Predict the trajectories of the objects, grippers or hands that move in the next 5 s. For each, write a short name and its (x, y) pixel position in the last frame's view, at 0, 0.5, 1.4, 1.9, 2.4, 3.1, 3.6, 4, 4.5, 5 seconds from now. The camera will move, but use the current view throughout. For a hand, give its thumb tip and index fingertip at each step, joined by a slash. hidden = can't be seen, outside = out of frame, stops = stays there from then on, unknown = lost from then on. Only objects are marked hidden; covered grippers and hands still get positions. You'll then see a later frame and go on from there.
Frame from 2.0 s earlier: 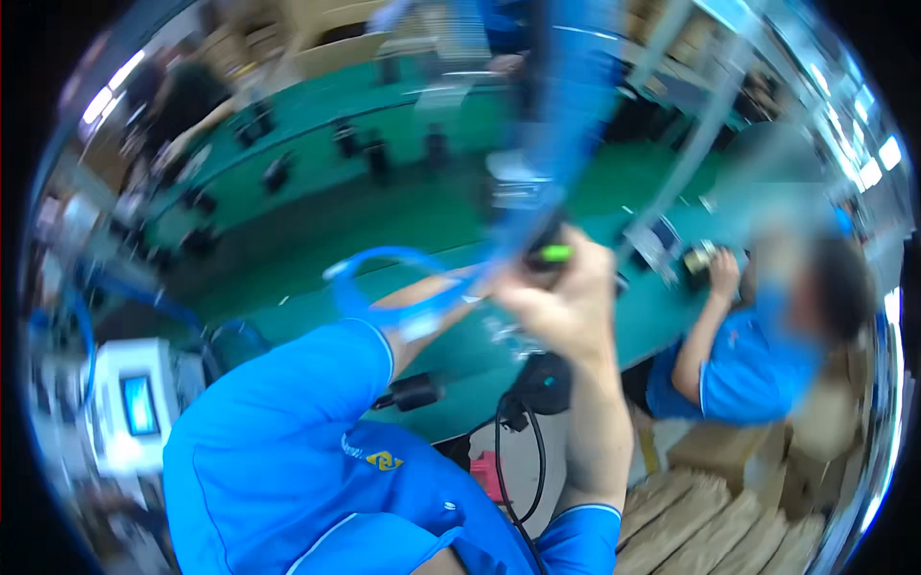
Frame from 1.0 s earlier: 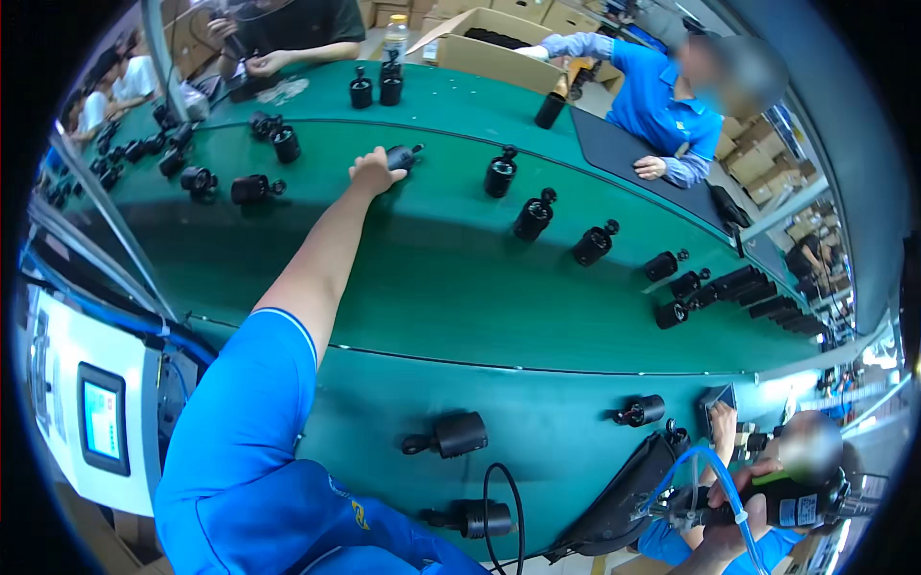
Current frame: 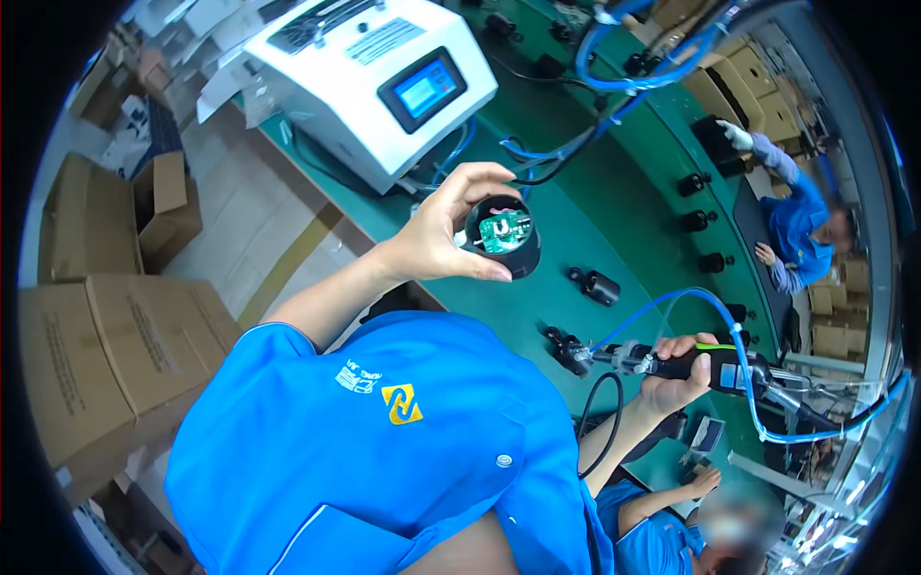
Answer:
black and green electric screwdriver: (691, 365) (703, 354) (719, 310) (711, 308) (700, 297) (707, 316) (699, 316) (725, 332) (702, 318) (696, 314)
black cylindrical housing with circuit board: (502, 236) (496, 260) (534, 295) (533, 298) (534, 305) (529, 299) (529, 302) (524, 301) (529, 311) (529, 316)
left hand: (506, 281)/(512, 177) (500, 304)/(520, 238) (528, 329)/(550, 276) (526, 330)/(549, 279) (526, 338)/(548, 289) (524, 329)/(542, 277) (523, 333)/(542, 281) (522, 334)/(542, 286) (522, 341)/(545, 293) (521, 345)/(545, 297)
right hand: (704, 360)/(701, 336) (758, 365)/(751, 326) (803, 333)/(790, 269) (797, 333)/(780, 267) (777, 316)/(759, 258) (793, 348)/(779, 279) (782, 343)/(766, 282) (809, 369)/(801, 303) (793, 350)/(780, 281) (780, 340)/(762, 279)

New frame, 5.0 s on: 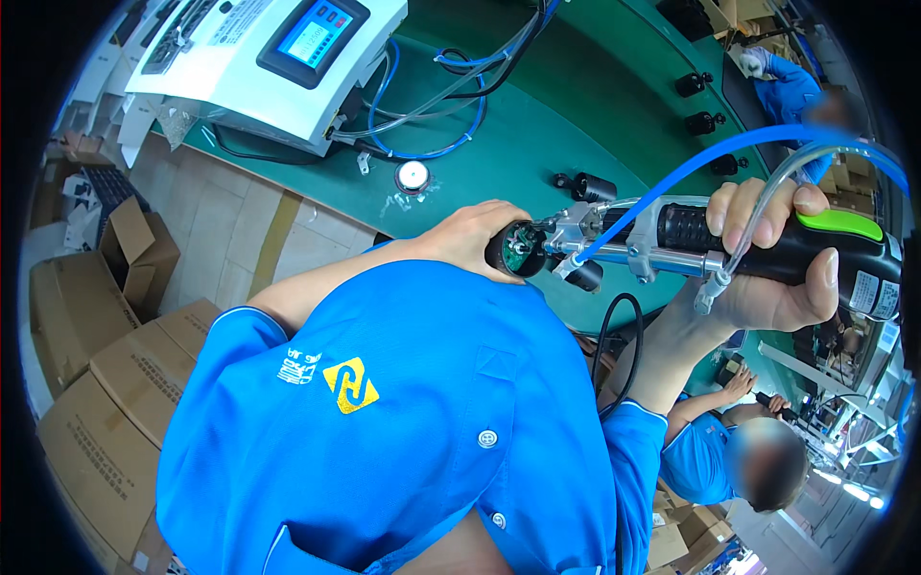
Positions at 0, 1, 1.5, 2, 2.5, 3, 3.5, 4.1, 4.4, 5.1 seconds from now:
black and green electric screwdriver: (727, 239) (733, 254) (709, 248) (748, 265) (706, 254) (701, 255) (698, 258) (690, 259) (754, 260) (803, 319)
black cylindrical housing with circuit board: (517, 249) (499, 224) (502, 229) (505, 218) (510, 222) (512, 226) (512, 227) (512, 231) (529, 216) (670, 76)
left hand: (515, 284)/(531, 222) (505, 258)/(510, 198) (507, 260)/(512, 202) (511, 247)/(512, 192) (516, 251)/(521, 201) (514, 254)/(526, 202) (514, 256)/(525, 204) (513, 260)/(525, 208) (530, 249)/(533, 208) (662, 95)/(665, 92)
right hand: (836, 278)/(812, 193) (839, 313)/(832, 214) (802, 282)/(783, 201) (852, 341)/(854, 235) (816, 303)/(799, 210) (807, 305)/(790, 212) (803, 313)/(788, 216) (796, 314)/(778, 223) (808, 287)/(797, 219) (793, 300)/(800, 297)

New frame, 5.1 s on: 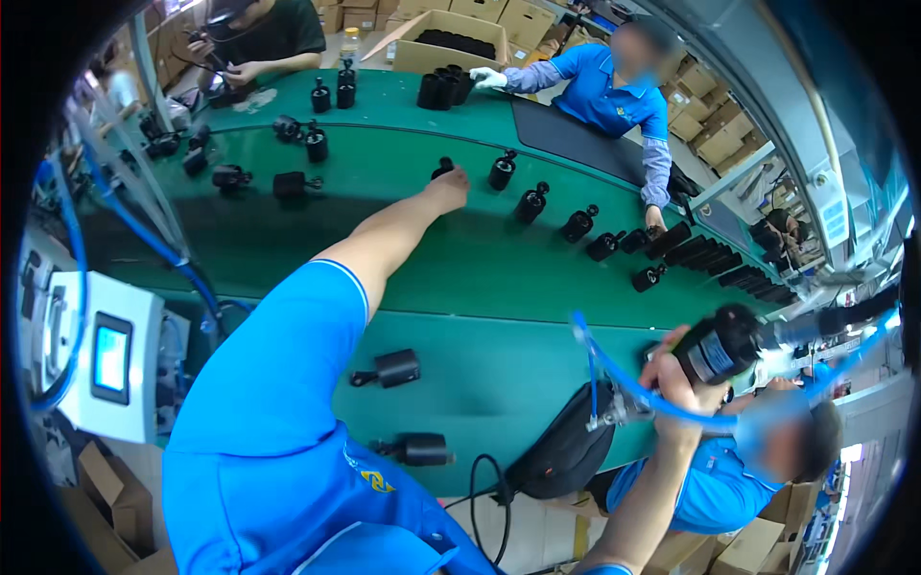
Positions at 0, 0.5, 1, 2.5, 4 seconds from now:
black and green electric screwdriver: (691, 362) (681, 380) (666, 389) (324, 484) (280, 508)
black cylindrical housing with circuit board: (445, 172) (472, 204) stops
black cylindrical housing with circuit board: (289, 184) (289, 184) (301, 183) (196, 492) (239, 514)
left hand: (446, 199)/(449, 193) (450, 221)/(464, 199) (308, 199)/(301, 170) (281, 478)/(253, 421) (315, 505)/(295, 452)
right hand: (660, 355)/(674, 336) (672, 366)/(678, 346) (643, 385)/(649, 359) outside/(219, 460) outside/(191, 462)

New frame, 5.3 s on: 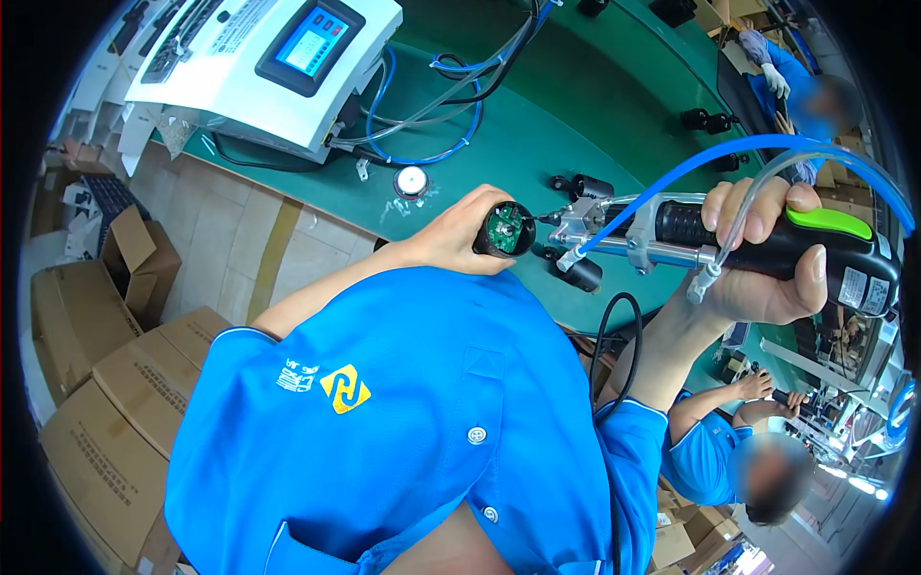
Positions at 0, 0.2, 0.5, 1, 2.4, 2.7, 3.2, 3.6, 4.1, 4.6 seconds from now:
black and green electric screwdriver: (724, 237) (716, 237) (707, 241) (722, 243) (727, 264) (704, 253) (688, 246) (758, 268) (722, 251) (705, 246)
black cylindrical housing with circuit board: (505, 230) (505, 231) (505, 231) (497, 218) (505, 223) (507, 227) (510, 229) (504, 240) (511, 244) (514, 247)
left hand: (506, 264)/(517, 204) (506, 265)/(517, 205) (506, 265)/(517, 207) (500, 250)/(506, 194) (509, 254)/(519, 204) (511, 257)/(522, 208) (508, 262)/(522, 214) (499, 273)/(525, 222) stops
right hand: (825, 274)/(803, 190) (819, 274)/(797, 188) (795, 274)/(777, 199) (823, 288)/(808, 201) (829, 307)/(820, 216) (808, 294)/(790, 207) (785, 271)/(760, 204) (857, 330)/(856, 237) (824, 305)/(810, 212) (814, 290)/(793, 203)

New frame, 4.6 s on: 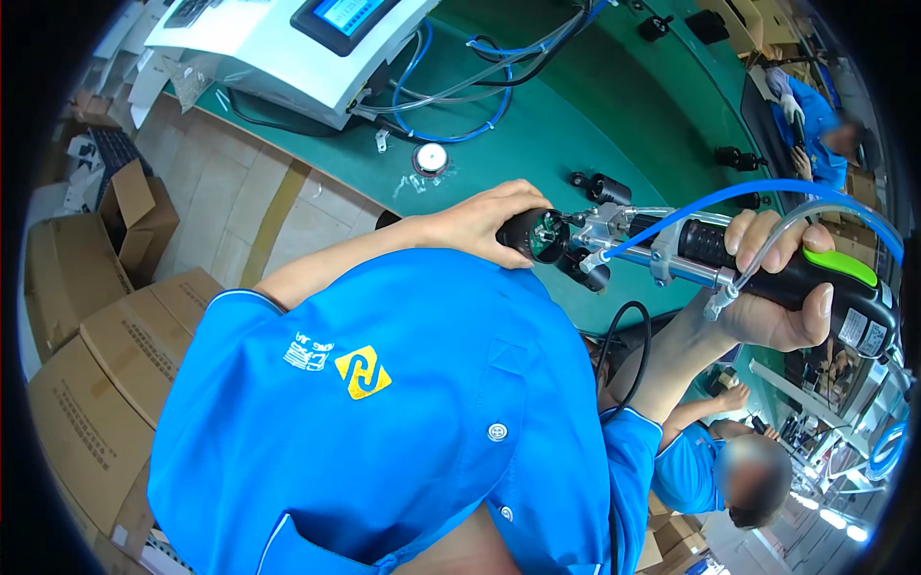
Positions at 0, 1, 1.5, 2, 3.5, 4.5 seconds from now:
black and green electric screwdriver: (734, 259) (790, 348) (797, 363) (787, 359) (793, 292) (755, 279)
black cylindrical housing with circuit board: (534, 234) (660, 79) (709, 101) (713, 125) stops
black cylindrical housing with circuit board: hidden outside outside outside (516, 203) (516, 233)
left hand: (522, 264)/(552, 210) (637, 102)/(653, 101) (689, 121)/(697, 124) outside (510, 237)/(540, 176) (511, 274)/(537, 223)
right hand: (827, 315)/(820, 232) (793, 327)/(799, 326) (797, 347)/(797, 346) (786, 346)/(784, 339) (875, 384)/(893, 300) (841, 337)/(845, 263)

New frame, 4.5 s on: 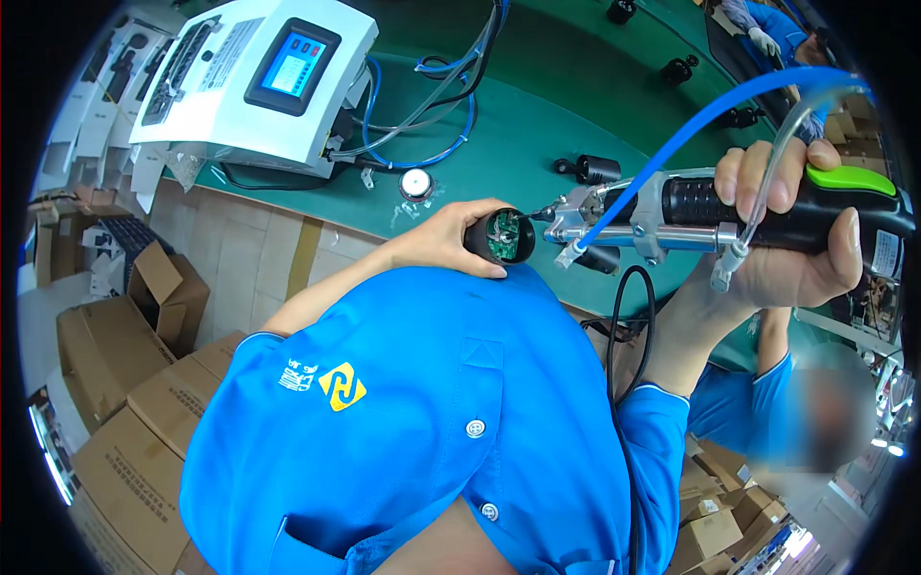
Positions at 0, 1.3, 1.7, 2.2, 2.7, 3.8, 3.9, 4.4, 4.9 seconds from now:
black and green electric screwdriver: (727, 206) (749, 216) (727, 217) (706, 208) (775, 219) (677, 198) (716, 200) (707, 213) (691, 211)
right hand: (852, 242)/(821, 146) (877, 280)/(859, 161) (856, 256)/(828, 140) (828, 231)/(789, 139) (901, 295)/(882, 166) (801, 208)/(753, 125) (837, 232)/(801, 132) (841, 238)/(805, 136) (813, 231)/(773, 149)

